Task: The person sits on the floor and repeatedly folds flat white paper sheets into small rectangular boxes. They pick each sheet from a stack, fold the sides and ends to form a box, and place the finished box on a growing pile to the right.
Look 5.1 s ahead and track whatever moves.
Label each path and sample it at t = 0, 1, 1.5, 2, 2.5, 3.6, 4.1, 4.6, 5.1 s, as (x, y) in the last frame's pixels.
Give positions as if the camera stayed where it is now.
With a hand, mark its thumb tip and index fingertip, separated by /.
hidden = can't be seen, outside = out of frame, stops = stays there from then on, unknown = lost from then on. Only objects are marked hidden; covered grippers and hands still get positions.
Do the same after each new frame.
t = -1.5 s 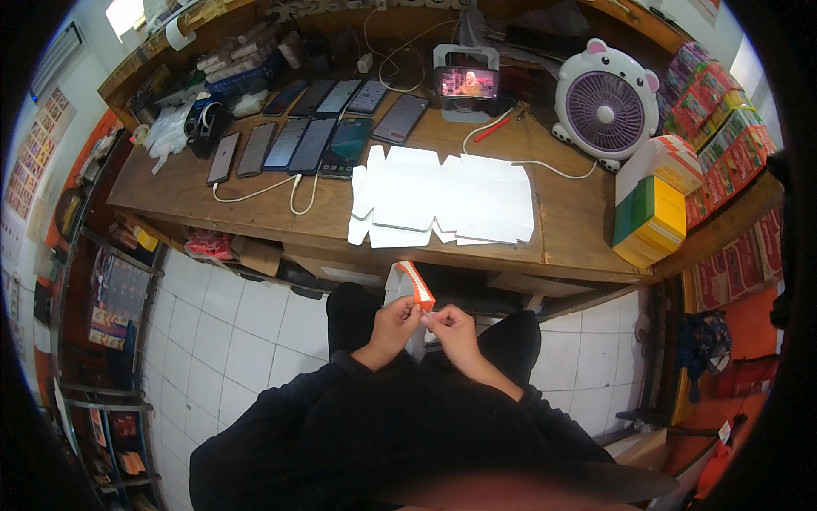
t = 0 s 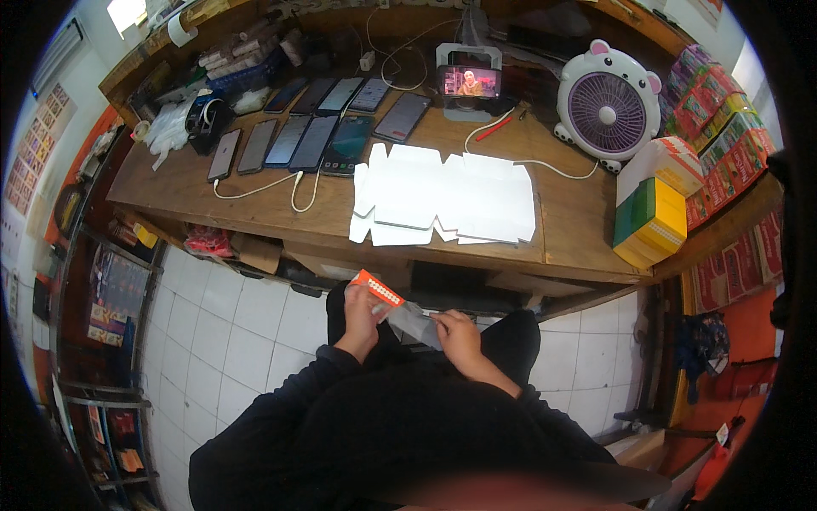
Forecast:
printed paper box with white inside: (401, 313) (400, 298) (401, 310) (401, 304) (401, 300) (428, 337) (433, 317) (436, 324) (436, 329)
left hand: (373, 285)/(379, 290) (412, 315)/(411, 314) (409, 322)/(404, 319) (416, 317)/(410, 317) (423, 315)/(425, 316) (424, 338)/(424, 327) (428, 325)/(421, 320) (427, 340)/(424, 335) (432, 347)/(425, 340)
right hand: (437, 326)/(431, 318) (426, 330)/(434, 333) (428, 330)/(436, 333) (421, 322)/(425, 326) (426, 311)/(426, 316) (446, 333)/(448, 328) (451, 333)/(450, 331) (446, 349)/(442, 349) (446, 353)/(442, 354)

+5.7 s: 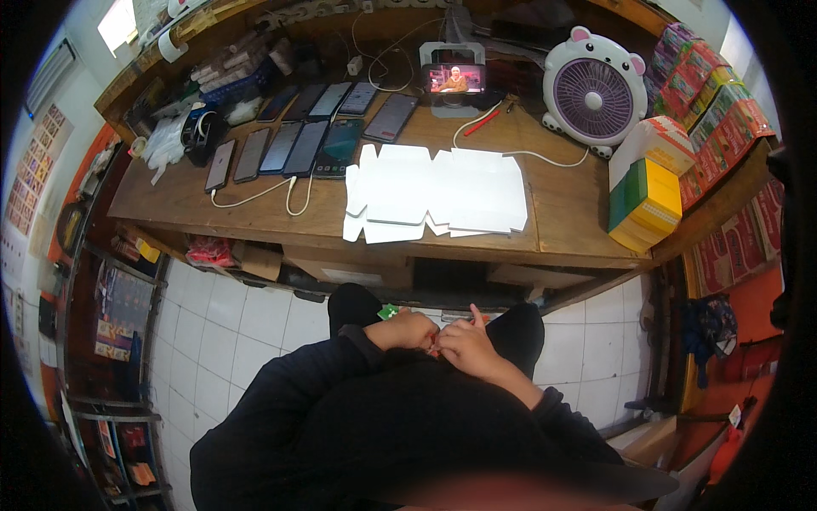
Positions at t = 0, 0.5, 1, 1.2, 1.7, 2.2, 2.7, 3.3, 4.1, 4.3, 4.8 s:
printed paper box with white inside: (431, 322) (430, 345) (445, 316) (437, 306) (430, 317) (422, 314) (418, 315) (422, 299) (431, 322) (437, 308) (443, 303)
left hand: (430, 348)/(428, 340) (428, 350)/(432, 350) (439, 339)/(440, 335) (446, 332)/(449, 324) (422, 275)/(423, 281) (429, 280)/(424, 276) (426, 287)/(415, 286) (429, 294)/(440, 285) (418, 312)/(415, 307) (422, 309)/(414, 301) (428, 323)/(435, 315)
right hand: (442, 350)/(440, 351) (441, 346)/(438, 347) (441, 331)/(443, 325) (447, 312)/(456, 303) (451, 297)/(451, 288) (444, 285)/(445, 277) (434, 297)/(435, 299) (433, 301)/(433, 291) (440, 314)/(442, 304) (441, 314)/(442, 310) (440, 320)/(438, 318)

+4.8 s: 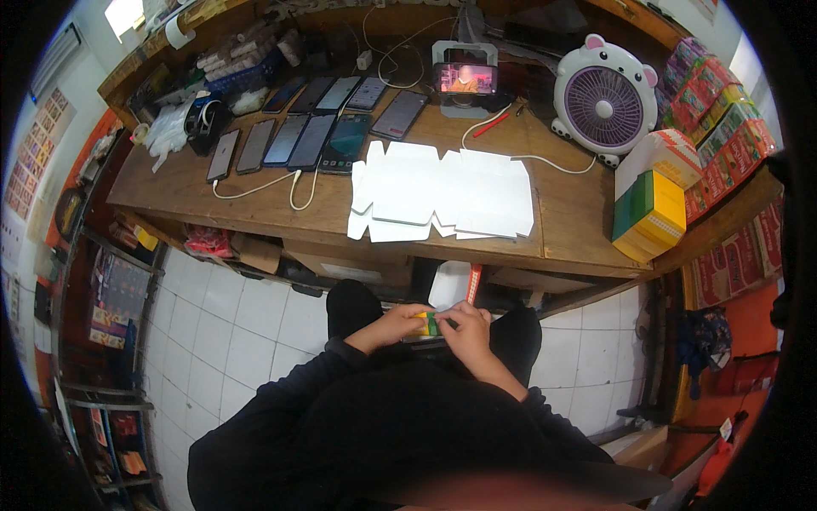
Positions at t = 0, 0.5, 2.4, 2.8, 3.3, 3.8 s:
printed paper box with white inside: (444, 304) (443, 318) (445, 246) (450, 282) (651, 254) (659, 193)
left hand: (428, 323)/(435, 315) (438, 345)/(440, 338) (437, 229)/(429, 206) (443, 245)/(452, 229) (459, 271)/(443, 216) (400, 310)/(407, 289)
right hand: (441, 322)/(439, 319) (451, 313)/(465, 290) (458, 261)/(454, 225) (475, 317)/(482, 258) (612, 337)/(621, 295) (660, 192)/(684, 178)

